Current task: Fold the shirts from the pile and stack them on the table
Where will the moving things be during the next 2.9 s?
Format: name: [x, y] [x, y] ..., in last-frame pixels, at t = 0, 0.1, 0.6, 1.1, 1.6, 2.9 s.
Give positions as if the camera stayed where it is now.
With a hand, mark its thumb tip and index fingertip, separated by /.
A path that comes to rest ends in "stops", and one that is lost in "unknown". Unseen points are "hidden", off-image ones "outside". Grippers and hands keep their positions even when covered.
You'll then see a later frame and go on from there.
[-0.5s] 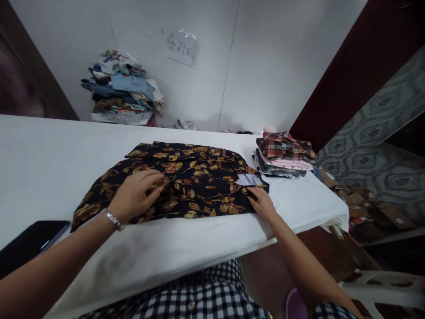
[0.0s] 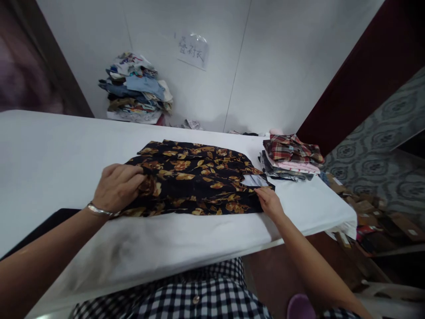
black shirt with gold flowers: [189, 179] [190, 180] [189, 182] [189, 180] [189, 178] [196, 184]
left hand: [138, 182]/[144, 183] [135, 193]/[142, 195] [138, 215]/[144, 207] [151, 191]/[152, 186] [153, 186]/[153, 182] [165, 146]/[163, 147]
right hand: [259, 195]/[252, 191] [259, 198]/[251, 195] [252, 211]/[246, 202] [240, 192]/[238, 186] [240, 181]/[237, 180] [228, 207]/[223, 192]

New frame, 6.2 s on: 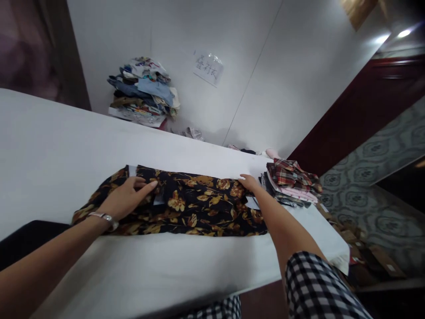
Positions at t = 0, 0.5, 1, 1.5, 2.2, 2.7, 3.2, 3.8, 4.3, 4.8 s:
black shirt with gold flowers: [183, 204] [184, 199] [187, 203] [197, 209] [196, 211] [212, 208] [216, 207] [222, 208] [207, 208] [203, 211]
right hand: [238, 179]/[238, 175] [250, 180]/[248, 179] [234, 182]/[233, 176] [212, 197]/[211, 186] [209, 210]/[209, 197] [186, 215]/[188, 199] [181, 223]/[182, 203] [229, 235]/[221, 231] [219, 213]/[216, 199] [188, 210]/[187, 189]

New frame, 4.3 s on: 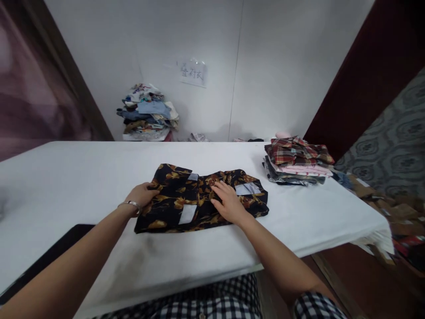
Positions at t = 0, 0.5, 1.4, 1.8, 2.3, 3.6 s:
black shirt with gold flowers: [202, 199] [198, 202] [217, 196] [218, 195] [216, 203] [207, 206]
right hand: [214, 202]/[210, 190] [175, 202]/[178, 185] [222, 202]/[223, 184] [232, 208]/[232, 199] [229, 210]/[227, 214] [240, 202]/[249, 197]

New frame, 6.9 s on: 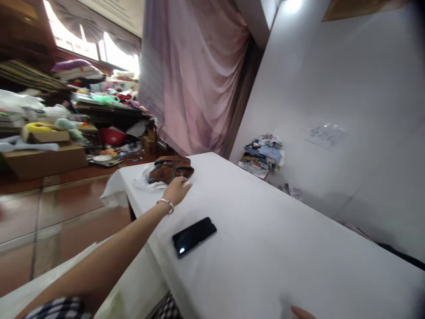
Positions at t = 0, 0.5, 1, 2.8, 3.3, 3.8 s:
brown and blue circle-patterned shirt: [170, 170] [168, 167] [247, 217] [373, 246] [357, 239] [313, 273]
left hand: [191, 184]/[188, 183] [183, 157]/[180, 157] [321, 282]/[314, 276] [320, 124]/[313, 122] unknown

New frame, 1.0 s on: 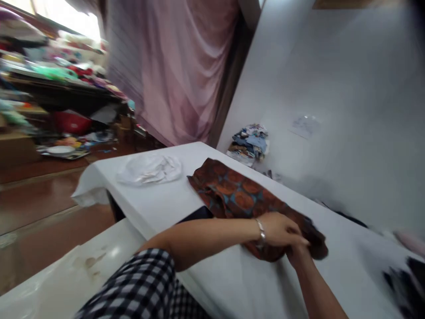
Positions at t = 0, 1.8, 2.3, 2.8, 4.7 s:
brown and blue circle-patterned shirt: [246, 202] [351, 214] [341, 209] [298, 242] [289, 234]
left hand: [311, 246]/[304, 243] [312, 114]/[306, 112] unknown
right hand: [285, 217]/[279, 215] outside outside outside/[408, 316] [404, 282]/[393, 278]

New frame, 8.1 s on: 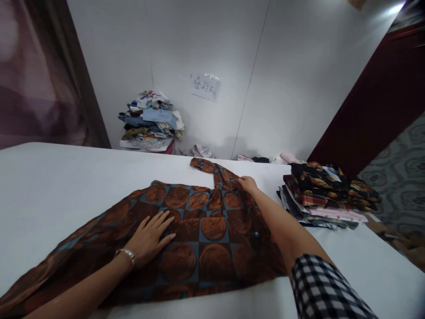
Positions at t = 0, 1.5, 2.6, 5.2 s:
brown and blue circle-patterned shirt: [183, 239] [179, 244] [179, 256] [182, 241]
left hand: [173, 233]/[175, 217] [165, 195]/[171, 186] [124, 252]/[123, 256] [120, 203]/[125, 207]
right hand: [239, 179]/[237, 182] [235, 245]/[231, 240] [334, 238]/[326, 220] [255, 211]/[253, 215]

